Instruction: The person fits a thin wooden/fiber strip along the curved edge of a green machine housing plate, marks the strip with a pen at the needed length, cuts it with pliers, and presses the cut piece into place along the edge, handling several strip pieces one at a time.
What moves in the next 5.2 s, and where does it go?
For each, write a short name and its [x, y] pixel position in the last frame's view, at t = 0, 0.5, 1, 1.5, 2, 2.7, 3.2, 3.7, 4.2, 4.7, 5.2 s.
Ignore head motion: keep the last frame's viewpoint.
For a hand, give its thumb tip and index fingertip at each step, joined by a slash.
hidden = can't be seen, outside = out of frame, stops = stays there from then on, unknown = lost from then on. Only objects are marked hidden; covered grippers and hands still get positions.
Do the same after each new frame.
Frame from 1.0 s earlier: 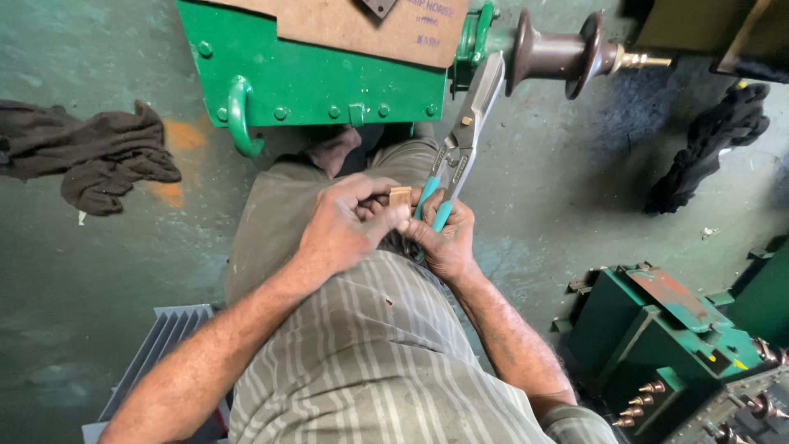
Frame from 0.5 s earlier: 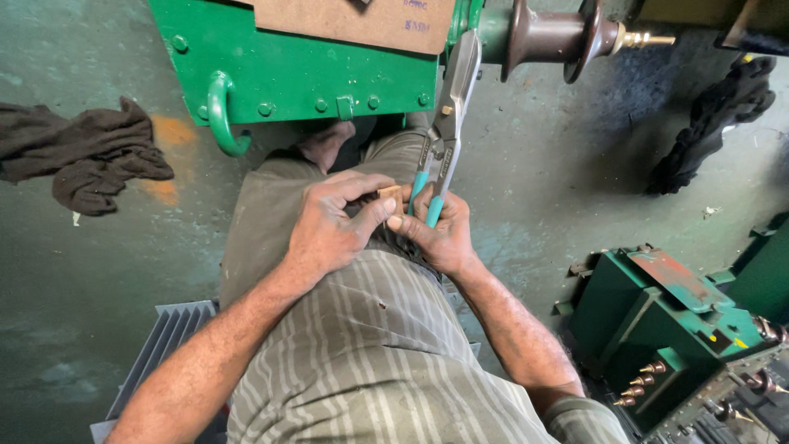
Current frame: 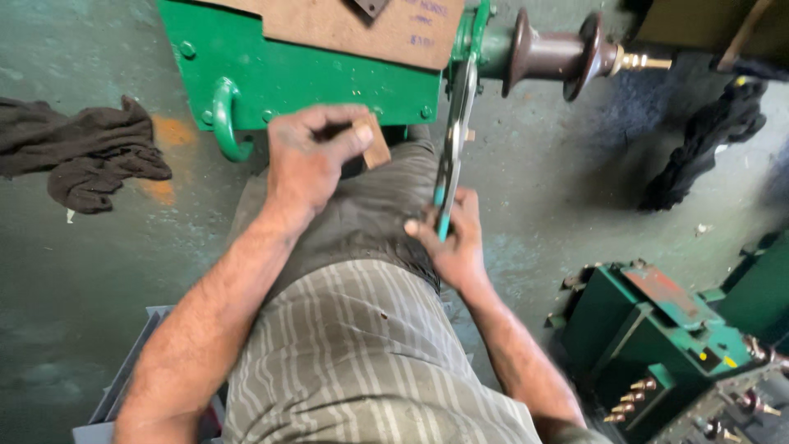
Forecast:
metal snips with teal handles: [455, 143] [424, 192] [405, 188] [405, 188] [419, 189] [416, 193] [414, 192] [413, 183] [413, 184] [404, 180] [402, 167]
small brown fiber strip: [372, 141] [394, 94] [388, 103] [387, 121] [419, 118] [421, 114] [411, 120] [407, 116] [409, 115] [405, 106] [400, 96]
left hand: [370, 134]/[367, 115] [391, 81]/[392, 68] [388, 89]/[387, 76] [386, 107]/[387, 95] [417, 103]/[422, 94] [415, 100]/[419, 93] [410, 101]/[415, 95] [403, 95]/[409, 87] [404, 93]/[413, 86] [402, 85]/[410, 77] [396, 78]/[404, 72]
right hand: [411, 226]/[429, 216] [422, 281]/[421, 269] [409, 283]/[403, 272] [414, 285]/[403, 270] [398, 266]/[416, 224] [414, 283]/[392, 259] [417, 293]/[387, 262] [401, 251]/[420, 202] [411, 259]/[403, 216] [406, 237]/[399, 215] [401, 223]/[398, 211]

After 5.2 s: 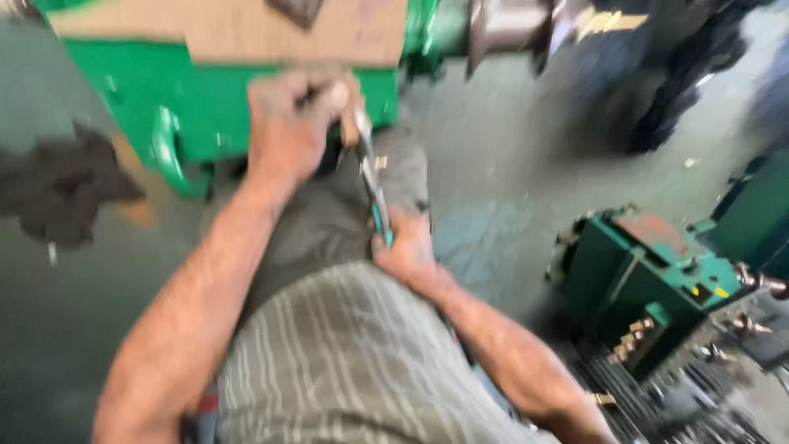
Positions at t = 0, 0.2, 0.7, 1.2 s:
right hand: [378, 232]/[374, 219] [391, 252]/[381, 223] [394, 255]/[383, 220] [384, 258]/[378, 199]

